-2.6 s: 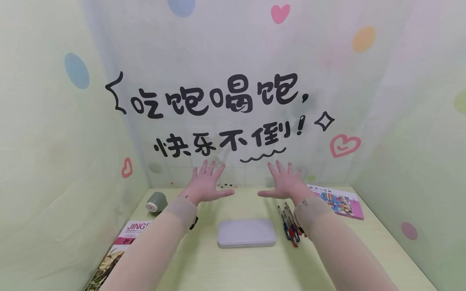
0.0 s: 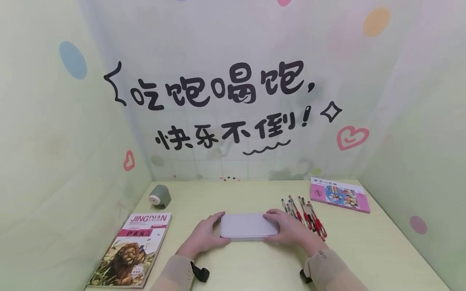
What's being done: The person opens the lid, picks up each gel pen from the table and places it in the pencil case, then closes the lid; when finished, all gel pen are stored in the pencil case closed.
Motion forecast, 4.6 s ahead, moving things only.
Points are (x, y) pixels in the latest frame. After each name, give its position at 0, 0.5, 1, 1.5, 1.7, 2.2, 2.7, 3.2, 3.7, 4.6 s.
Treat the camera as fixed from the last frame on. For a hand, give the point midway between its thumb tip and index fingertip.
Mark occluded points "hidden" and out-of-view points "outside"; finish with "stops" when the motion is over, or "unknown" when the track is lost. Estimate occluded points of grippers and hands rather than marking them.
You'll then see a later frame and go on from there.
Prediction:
red gel pen: (317, 221) (317, 221) (317, 221) (317, 221) (317, 221) (317, 221) (317, 221) (317, 221) (314, 217) (294, 205)
right hand: (265, 228) (266, 219) (270, 208) (269, 199) (268, 197) (267, 195) (296, 201) (322, 219) (320, 224) (303, 212)

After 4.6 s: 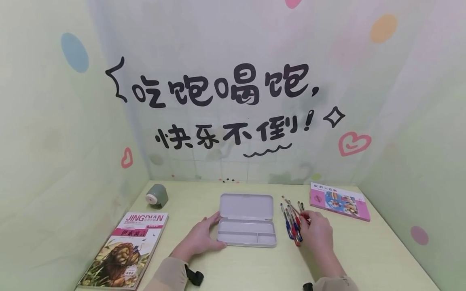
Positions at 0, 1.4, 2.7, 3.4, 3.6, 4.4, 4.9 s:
red gel pen: (294, 209) (249, 227) (249, 232) stops
red gel pen: hidden (313, 228) (313, 228) (313, 228) (312, 224) (314, 225) (301, 215)
right hand: (303, 218) (253, 232) (290, 217) (316, 225) (317, 228) (321, 231) (309, 222)

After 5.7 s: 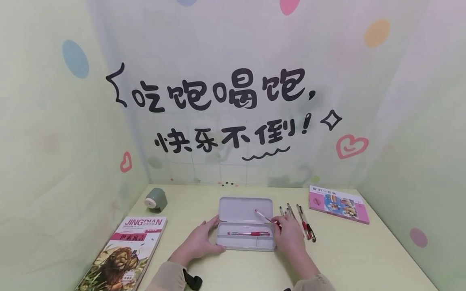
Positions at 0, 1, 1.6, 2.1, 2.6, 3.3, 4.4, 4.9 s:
red gel pen: (270, 221) (243, 229) (242, 230) (245, 227) stops
right hand: (274, 225) (246, 233) (245, 233) (255, 229) (279, 221) (307, 222) (311, 231) (313, 231)

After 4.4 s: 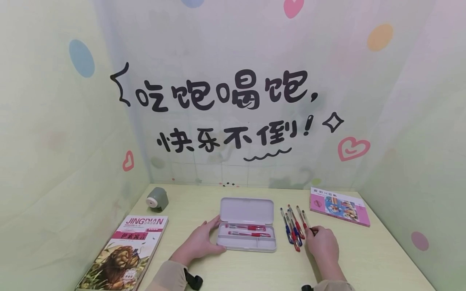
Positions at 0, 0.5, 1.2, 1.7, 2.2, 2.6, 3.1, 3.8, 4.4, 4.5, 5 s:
black gel pen: (309, 226) (309, 226) (295, 214) (276, 215) (255, 220) (246, 224) (244, 227) stops
right hand: (312, 233) (313, 232) (302, 223) (280, 220) (261, 224) (253, 228) (249, 231) (248, 232) (270, 220) (276, 219) (304, 220)

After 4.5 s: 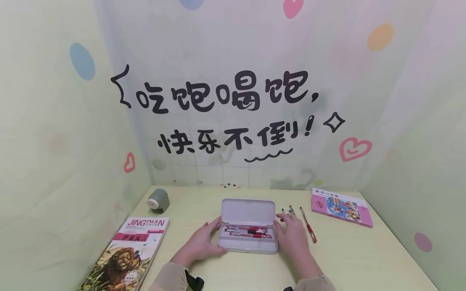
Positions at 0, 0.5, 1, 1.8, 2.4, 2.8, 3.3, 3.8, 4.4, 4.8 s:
red gel pen: (309, 226) (309, 226) (308, 224) (306, 223) (294, 211) (277, 212) (258, 222) (246, 227) stops
right hand: (277, 220) (306, 221) (312, 226) (312, 230) (299, 220) (282, 218) (265, 228) (253, 232) (251, 233) (265, 224)

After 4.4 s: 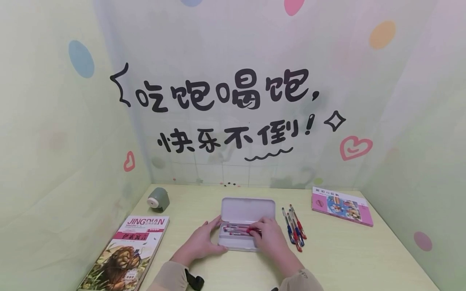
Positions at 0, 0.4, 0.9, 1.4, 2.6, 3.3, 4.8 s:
red gel pen: (298, 221) (298, 221) (298, 221) (298, 221) (298, 221) (300, 217) (244, 226)
right hand: (251, 232) (265, 223) (290, 219) (301, 223) (305, 229) (307, 224) (253, 229)

